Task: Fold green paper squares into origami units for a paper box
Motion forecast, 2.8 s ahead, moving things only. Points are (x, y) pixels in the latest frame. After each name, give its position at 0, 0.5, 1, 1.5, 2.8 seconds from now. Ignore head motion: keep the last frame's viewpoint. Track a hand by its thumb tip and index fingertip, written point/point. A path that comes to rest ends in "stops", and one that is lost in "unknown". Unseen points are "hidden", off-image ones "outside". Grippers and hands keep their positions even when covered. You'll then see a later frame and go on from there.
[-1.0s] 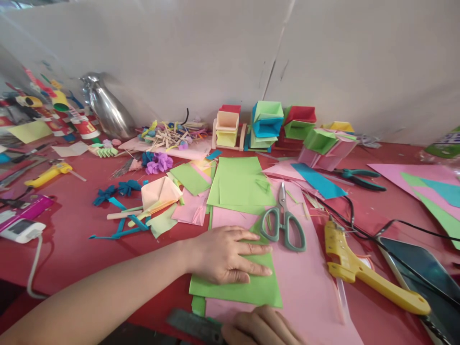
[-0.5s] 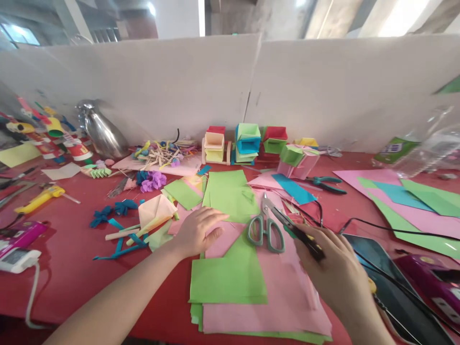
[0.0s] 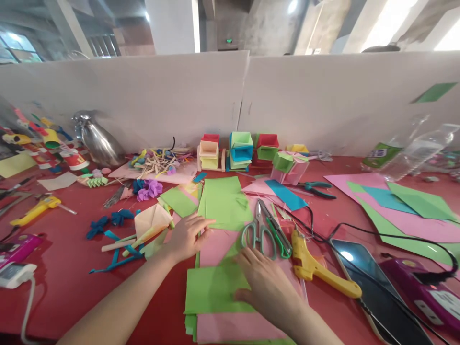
green folded paper triangle: (230, 261) (230, 261) (220, 283) (266, 244) (178, 207)
green paper strip: (219, 290) (201, 203) (175, 192) (175, 192) hidden
green paper sheet: (225, 202) (225, 202) (225, 202) (225, 202) (225, 239)
left hand: (211, 230)/(217, 224) (169, 212)/(166, 194) (205, 228)/(208, 212) (199, 194)/(203, 194) (204, 252)/(215, 251)
right hand: (235, 292)/(234, 270) (208, 217)/(213, 222) (232, 283)/(222, 260) (278, 250)/(262, 233) (226, 280)/(221, 262)

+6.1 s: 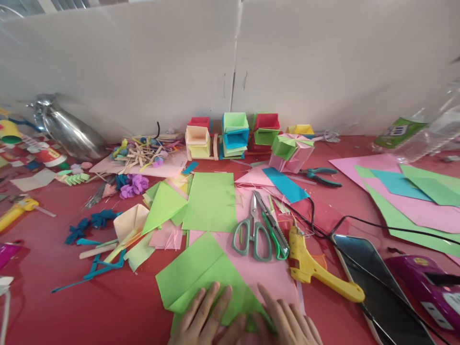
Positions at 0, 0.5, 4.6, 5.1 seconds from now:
green paper sheet: (203, 282) (200, 275) (210, 273) (208, 288)
left hand: (232, 332)/(246, 315) (224, 319)/(243, 303) (215, 344)/(211, 285) (204, 319)/(219, 302)

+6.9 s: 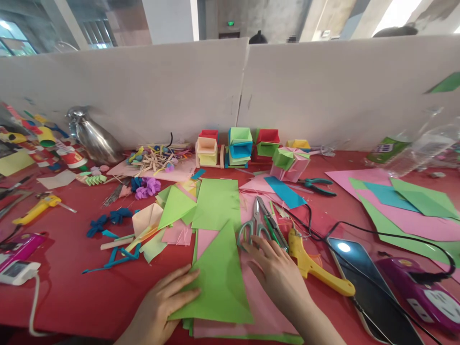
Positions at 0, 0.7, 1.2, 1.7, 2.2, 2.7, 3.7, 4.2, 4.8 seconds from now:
green paper sheet: (218, 283) (226, 262) (224, 256) stops
left hand: (179, 303)/(201, 292) (197, 292)/(204, 283) (197, 262)/(186, 277) (196, 262)/(187, 274) (194, 264)/(187, 275) (192, 266)/(187, 276) (236, 337)/(238, 273) stops
right hand: (258, 258)/(245, 246) (244, 290)/(234, 284) (246, 262)/(245, 243) (250, 262)/(249, 244) (253, 263)/(249, 242) (251, 260)/(249, 241) (254, 265)/(249, 241) (255, 266)/(249, 244) (255, 265)/(249, 246)

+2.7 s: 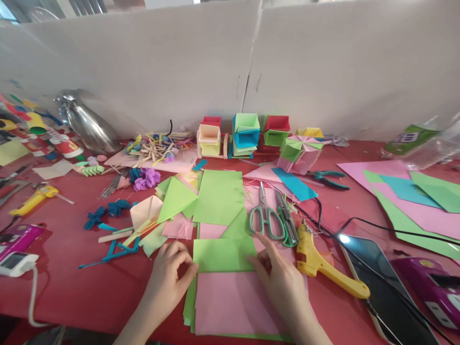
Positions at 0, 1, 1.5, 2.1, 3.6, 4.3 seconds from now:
left hand: (194, 261)/(188, 271) (239, 335)/(242, 270) (240, 335)/(241, 270) (240, 333)/(241, 270) (225, 334)/(229, 268) (220, 343)/(214, 266)
right hand: (256, 256)/(255, 236) (259, 262)/(254, 236) (260, 262)/(254, 239) (260, 261)/(254, 241) (269, 304)/(245, 276) (250, 300)/(228, 274)

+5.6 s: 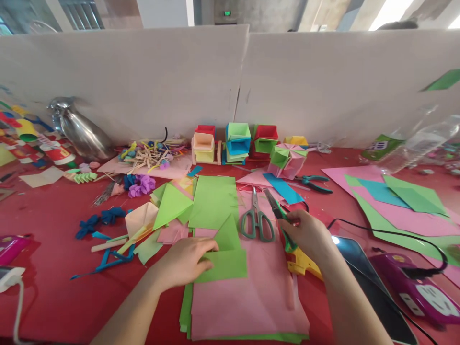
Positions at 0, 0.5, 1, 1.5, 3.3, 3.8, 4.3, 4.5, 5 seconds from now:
green and black utility knife: (282, 219) (294, 250) (270, 292) (271, 305) hidden hidden (253, 305) (251, 305) (239, 308)
green paper sheet: (224, 257) (219, 257) (217, 258) (220, 264) stops
left hand: (210, 260)/(219, 256) (207, 263)/(214, 257) (204, 266)/(216, 238) (215, 284)/(231, 263) (219, 278)/(236, 265) stops
right hand: (280, 220)/(286, 216) (301, 250)/(291, 234) (280, 302)/(270, 278) (286, 320)/(272, 294) unknown

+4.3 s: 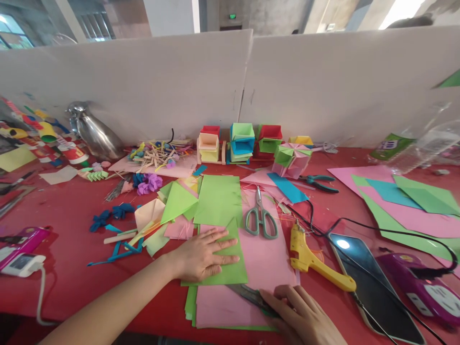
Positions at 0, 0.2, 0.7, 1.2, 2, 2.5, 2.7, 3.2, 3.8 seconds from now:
green and black utility knife: (256, 298) (253, 298) (242, 300) (279, 280) (266, 296) (256, 297) (255, 296) (251, 297) (238, 298)
left hand: (223, 271)/(239, 260) (223, 271)/(239, 259) (223, 272)/(239, 260) (229, 293)/(228, 256) (221, 268)/(241, 264) (225, 276)/(241, 264) (225, 277)/(240, 265) unknown
right hand: (273, 316)/(259, 294) (271, 314)/(256, 293) (267, 316)/(249, 297) (292, 300)/(282, 276) (280, 310)/(265, 288) (271, 310)/(256, 290) (269, 309)/(254, 291) (268, 310)/(252, 294) (258, 309)/(238, 294)

